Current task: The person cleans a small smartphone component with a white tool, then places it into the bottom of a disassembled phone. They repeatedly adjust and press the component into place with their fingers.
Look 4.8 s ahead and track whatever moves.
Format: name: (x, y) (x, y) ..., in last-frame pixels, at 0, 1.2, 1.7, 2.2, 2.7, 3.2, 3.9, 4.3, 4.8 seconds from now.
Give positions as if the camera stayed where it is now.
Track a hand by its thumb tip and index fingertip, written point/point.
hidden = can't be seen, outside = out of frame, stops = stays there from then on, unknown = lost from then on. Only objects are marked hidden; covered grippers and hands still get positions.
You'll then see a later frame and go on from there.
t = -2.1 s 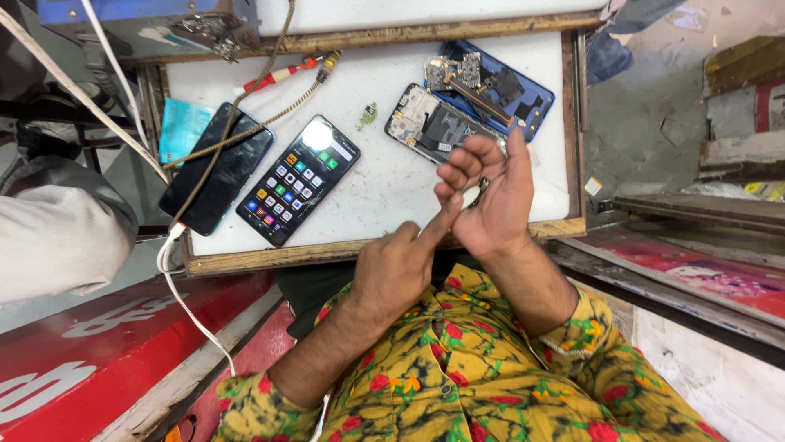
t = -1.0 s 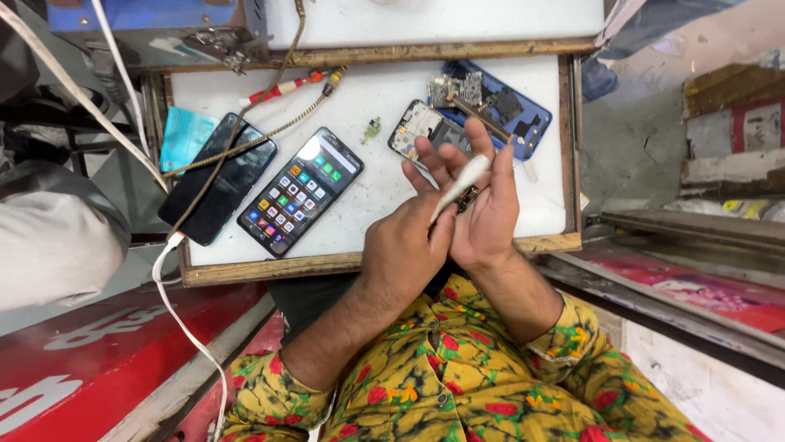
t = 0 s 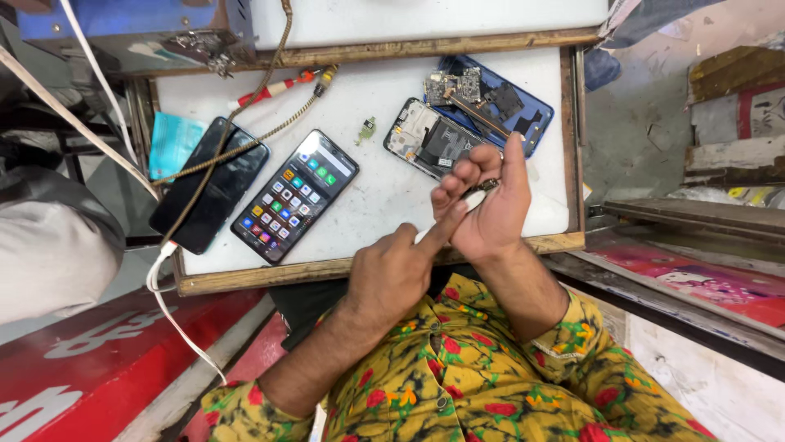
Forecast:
white toothbrush: (439, 225) (455, 214) (384, 207) (367, 217) (371, 214) (376, 214) (374, 215) (375, 216) (382, 219)
small black charging circuit board: (486, 187) hidden (425, 213) (405, 220) (408, 221) (411, 219) (410, 222) (411, 224) (417, 225)
left hand: (427, 242)/(466, 202) (458, 221)/(450, 197) (419, 227)/(417, 223) (400, 234)/(400, 230) (402, 232)/(401, 229) (406, 232)/(403, 228) (403, 231)/(402, 228) (405, 236)/(403, 231) (412, 237)/(412, 233)
right hand: (523, 136)/(484, 157) (531, 157)/(459, 137) (524, 153)/(470, 122) (560, 136)/(550, 140) (621, 124)/(554, 124) (618, 143)/(574, 112) (621, 142)/(592, 90) (658, 142)/(601, 100) (541, 188)/(528, 170)

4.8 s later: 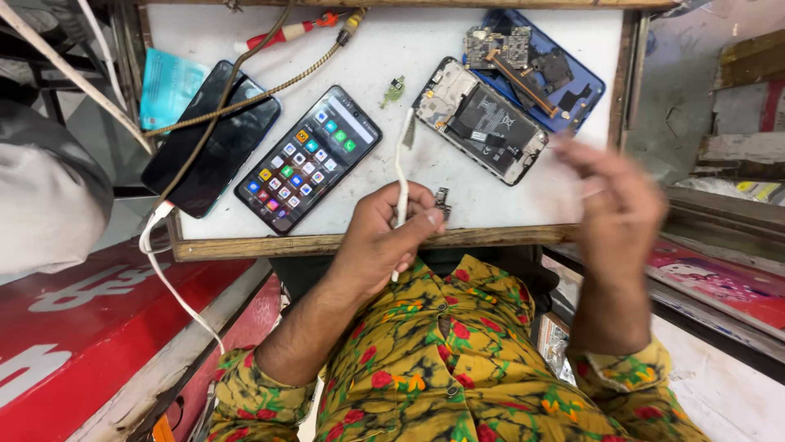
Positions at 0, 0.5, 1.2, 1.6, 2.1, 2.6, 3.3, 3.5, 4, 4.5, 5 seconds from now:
white toothbrush: (402, 193) (427, 206) (455, 225) (453, 225) (433, 226) (450, 253) (442, 249) (455, 204) (317, 47) stops
small black charging circuit board: (442, 203) (475, 225) hidden hidden (491, 223) (497, 239) (492, 230) (495, 203) (478, 193) (486, 220) (506, 237)
left hand: (436, 216)/(435, 211) (468, 236)/(470, 216) (441, 259)/(480, 211) (440, 254)/(486, 205) (465, 245)/(450, 197) (480, 258)/(465, 227) (479, 250)/(462, 220) (452, 227)/(444, 184) (379, 83)/(383, 58) (480, 227)/(488, 203) (491, 253)/(489, 228)
right hand: (590, 173)/(575, 150) (487, 217)/(463, 207) (493, 209)/(482, 194) (495, 202)/(486, 196) (514, 213)/(502, 199) (514, 239)/(509, 225) (507, 230)/(491, 212) (522, 192)/(503, 187) (484, 199)/(478, 176) (499, 227)/(500, 181) (518, 249)/(519, 211)

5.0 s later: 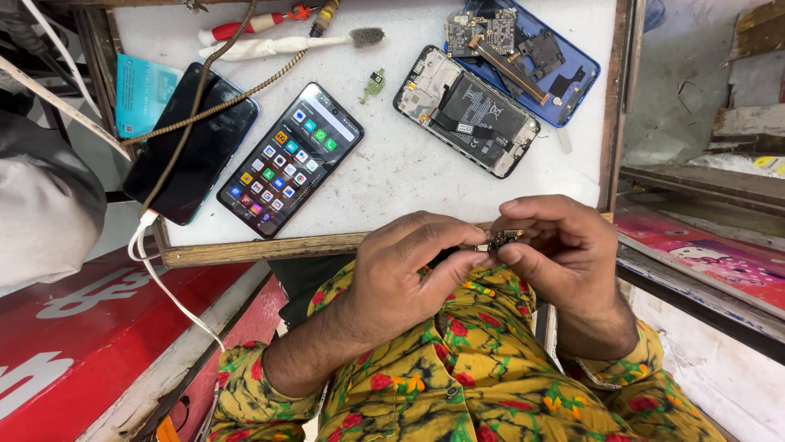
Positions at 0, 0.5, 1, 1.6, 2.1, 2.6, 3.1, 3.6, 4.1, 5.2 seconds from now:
white toothbrush: (290, 45) (290, 45) (290, 45) (290, 45) (262, 55) (426, 118) (431, 185) (448, 187) (317, 74) (285, 136)
small black charging circuit board: (497, 241) (495, 238) (466, 224) (527, 162) (502, 156) (499, 147) (493, 135) (493, 151) (522, 158) hidden
left hand: (481, 259)/(476, 234) (480, 255)/(475, 228) (458, 232)/(457, 205) (453, 91)/(452, 51) (349, 57)/(352, 34) (408, 137)/(420, 110) (432, 188)/(476, 143) (428, 200)/(472, 149) (318, 116)/(313, 69) (495, 403)/(522, 400)
right hand: (511, 251)/(511, 211) (505, 250)/(505, 214) (483, 229)/(479, 218) (548, 171)/(545, 158) (568, 129)/(508, 95) (544, 122)/(507, 83) (563, 122)/(508, 96) (579, 126)/(519, 105) (602, 137)/(537, 101) (550, 160)/(561, 123)

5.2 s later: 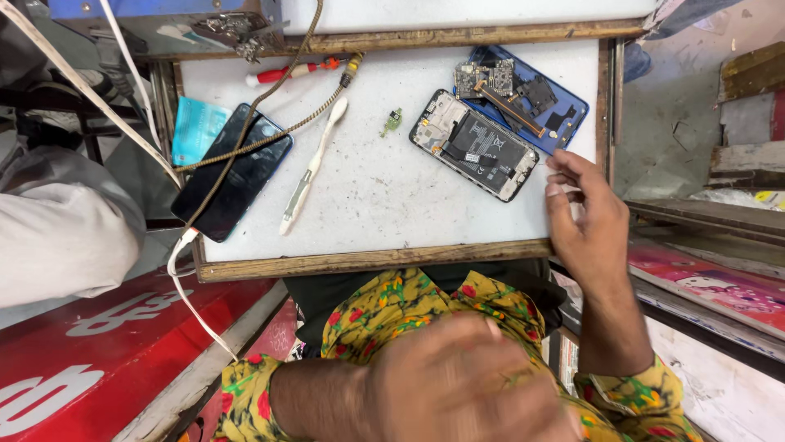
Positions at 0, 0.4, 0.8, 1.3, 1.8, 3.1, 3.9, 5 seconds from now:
small black charging circuit board: hidden hidden (384, 203) (430, 225) (448, 229) (447, 221) stops
disassembled phone frame with battery: (473, 145) (449, 160) (445, 161) (432, 165) stops
left hand: (506, 402)/(530, 396) (422, 218)/(413, 217) (387, 209)/(381, 185) (418, 236)/(423, 223) (437, 244)/(433, 226) (433, 235)/(425, 219) (439, 240)/(435, 223) (441, 238)/(435, 218)
right hand: (553, 187)/(561, 154) (512, 211)/(509, 195) (485, 223)/(488, 196) (461, 243)/(462, 210) (464, 232)/(462, 218) (460, 246)/(471, 213) (491, 215)/(483, 208) (473, 226)/(476, 211)

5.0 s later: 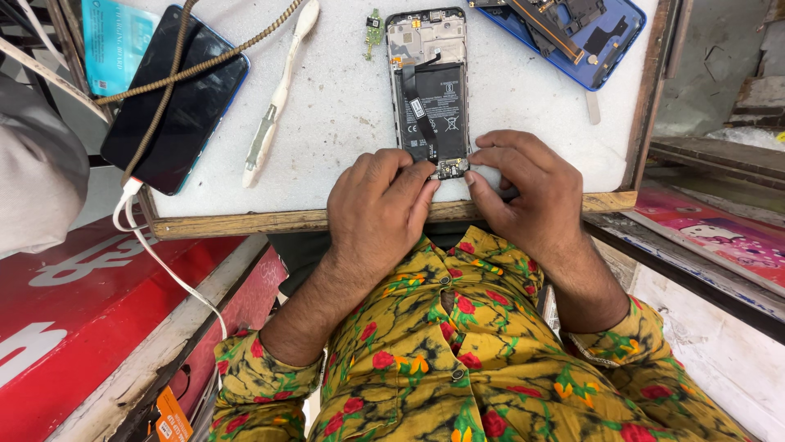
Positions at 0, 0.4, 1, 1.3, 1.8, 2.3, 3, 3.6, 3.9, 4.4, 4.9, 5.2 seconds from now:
dark-screen smartphone with blue edges: (175, 99) (175, 99) (175, 99) (175, 99) (175, 99) (175, 99) (175, 99) (186, 87) (186, 89) (172, 103) stops
left hand: (435, 188)/(428, 165) (430, 184)/(429, 166) (427, 180)/(427, 164) (437, 193)/(430, 167) (436, 188)/(431, 165) (436, 187)/(432, 165) (429, 190)/(434, 178) (218, 141)/(160, 61) (215, 147)/(153, 62) (220, 141)/(176, 87) (429, 199)/(435, 175) (427, 203)/(442, 173)
right hand: (473, 174)/(478, 157) (496, 179)/(469, 160) (498, 180)/(475, 169) (468, 192)/(471, 167) (486, 175)/(479, 165) (486, 178)/(468, 167) stops

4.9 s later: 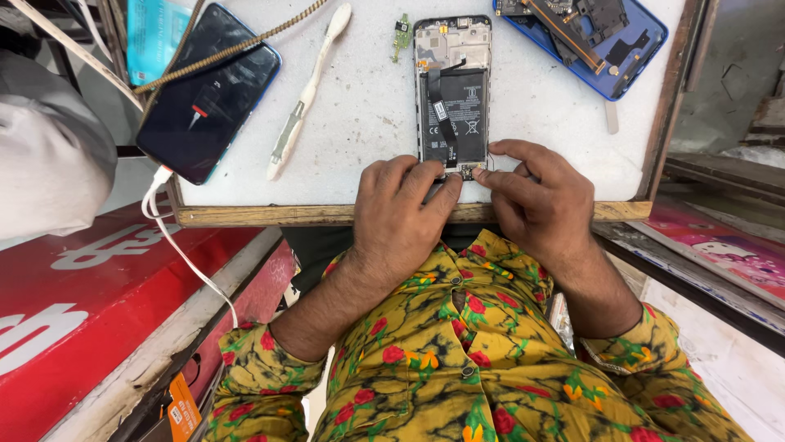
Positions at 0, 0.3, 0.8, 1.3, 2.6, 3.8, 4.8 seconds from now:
copper flex ribbon cable: (567, 36) (567, 36) (567, 36) (567, 36) (567, 36) (585, 10) (448, 122)
left hand: (447, 199)/(455, 175) (445, 202)/(461, 174) (448, 203)/(467, 173) (436, 172)/(443, 143) (434, 198)/(460, 172) (415, 165)/(427, 148) (445, 137)/(433, 132)
right hand: (500, 186)/(484, 173) (500, 186)/(483, 173) (510, 182)/(491, 169) (507, 189)/(479, 169) (510, 179)/(485, 168) (582, 54)/(596, 16) (485, 180)/(478, 160)

